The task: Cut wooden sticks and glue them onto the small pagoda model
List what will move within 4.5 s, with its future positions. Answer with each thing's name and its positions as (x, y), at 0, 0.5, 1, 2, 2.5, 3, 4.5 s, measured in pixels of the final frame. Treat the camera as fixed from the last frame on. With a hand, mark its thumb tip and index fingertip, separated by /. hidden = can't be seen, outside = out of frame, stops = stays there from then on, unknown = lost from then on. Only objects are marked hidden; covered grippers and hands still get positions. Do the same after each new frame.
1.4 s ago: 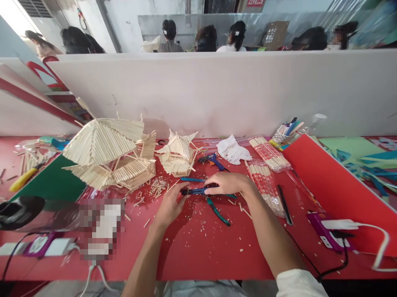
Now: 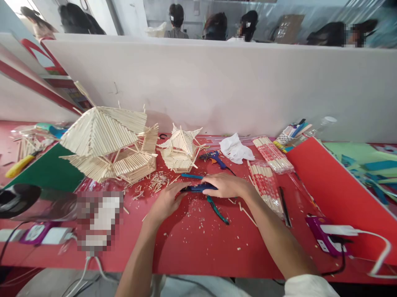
dark blue cutting shears: (200, 188) (198, 193) (193, 196) (187, 201) (176, 196) (174, 193) (248, 169)
left hand: (184, 193)/(193, 184) (182, 193)/(193, 185) (179, 193)/(192, 183) (178, 186)/(183, 182) (171, 182)/(174, 183) (167, 181)/(170, 181) (178, 187)/(183, 186)
right hand: (204, 193)/(200, 186) (203, 195)/(200, 188) (202, 194)/(201, 188) (192, 192)/(199, 181) (179, 191)/(190, 178) (175, 188)/(187, 178) (237, 168)/(244, 163)

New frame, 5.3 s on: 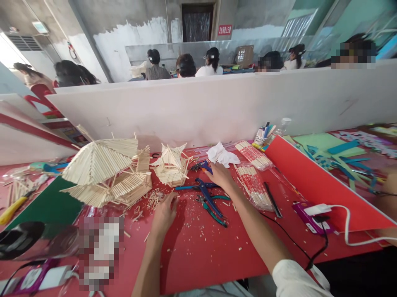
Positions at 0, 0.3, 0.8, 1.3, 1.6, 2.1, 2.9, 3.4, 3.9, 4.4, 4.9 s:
blue hot glue gun: (203, 165) (204, 166) (208, 161) (212, 155) (213, 159) (225, 176) (230, 182) (226, 179) (211, 162) (207, 165) (203, 171)
short wooden stick: hidden hidden hidden (195, 174) (205, 171) (216, 181) (215, 182) hidden hidden hidden hidden
left hand: (176, 200)/(179, 198) (176, 199)/(180, 198) (179, 196)/(185, 195) (196, 174)/(197, 174) (206, 171)/(206, 166) (219, 183)/(222, 186) (213, 183)/(215, 188) (170, 200)/(171, 202) (146, 204)/(148, 203) (176, 190)/(177, 191) (179, 191)/(182, 189)
right hand: (205, 172)/(210, 168) (207, 170)/(209, 170) (214, 167)/(212, 159) (214, 159)/(216, 165) (216, 162)/(216, 168) (227, 179)/(222, 178) (234, 178)/(225, 186) (224, 182)/(220, 181) (212, 169)/(211, 169) (206, 170)/(206, 172) (200, 174)/(204, 175)

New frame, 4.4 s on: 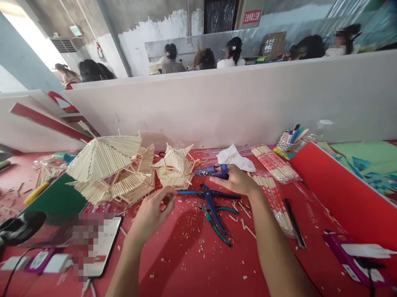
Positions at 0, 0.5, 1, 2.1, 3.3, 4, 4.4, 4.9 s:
blue hot glue gun: (213, 172) (207, 177) (206, 178) (206, 178) (205, 178) (209, 173) (213, 172) (214, 171)
left hand: (173, 198)/(175, 198) (179, 197)/(182, 195) (180, 201)/(185, 200) (182, 201)/(185, 202) (179, 202)/(185, 200) (180, 191)/(185, 188) (179, 188)/(185, 184) (180, 186)/(182, 182)
right hand: (210, 178)/(210, 179) (203, 182)/(208, 183) (200, 181)/(211, 183) (200, 181)/(210, 184) (199, 181)/(210, 184) (204, 178)/(214, 180) (207, 176)/(217, 179) (209, 176)/(219, 178)

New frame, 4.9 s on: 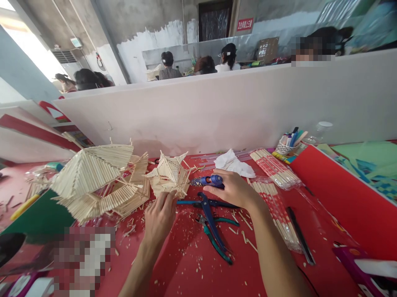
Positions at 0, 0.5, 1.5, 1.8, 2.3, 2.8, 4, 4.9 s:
blue hot glue gun: (209, 181) (209, 180) (213, 180) (207, 186) (215, 178) (218, 180) (216, 179) (214, 179)
left hand: (174, 198)/(176, 193) (172, 200)/(180, 194) (162, 206)/(164, 202) (168, 215)/(172, 214) (172, 210)/(177, 207) (170, 201)/(176, 194) (163, 197)/(163, 190) (162, 198)/(162, 190)
right hand: (204, 187)/(215, 189) (204, 186)/(215, 188) (211, 187)/(215, 186) (211, 194)/(207, 192) (210, 186)/(210, 186) (221, 190)/(219, 188) (222, 188)/(222, 184) (221, 188)/(222, 186)

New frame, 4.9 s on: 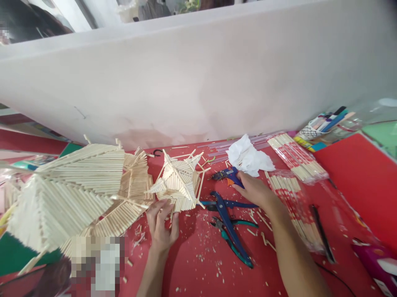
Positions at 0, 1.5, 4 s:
short wooden stick: (171, 219) hidden (176, 235)
right hand: (235, 184)/(235, 180) (247, 193)/(244, 186) (237, 184)/(238, 180)

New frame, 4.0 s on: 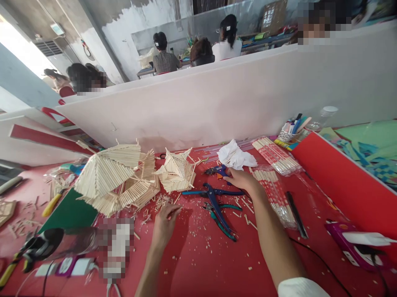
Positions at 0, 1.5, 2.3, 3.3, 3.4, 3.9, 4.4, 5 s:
short wooden stick: (174, 210) (182, 208) (181, 212) stops
left hand: (179, 209)/(181, 208) (182, 210)/(185, 209) (180, 212)/(184, 211) (180, 214)/(181, 214) (180, 215)/(181, 215) (179, 216)/(182, 219) (179, 216)/(184, 217) (178, 215)/(181, 218)
right hand: (225, 177)/(228, 175) (183, 210)/(185, 208) (181, 216)/(187, 212) (180, 218)/(184, 213) (180, 219)/(185, 213) (181, 221)/(186, 215) (181, 218)/(186, 215) (181, 216)/(184, 214)

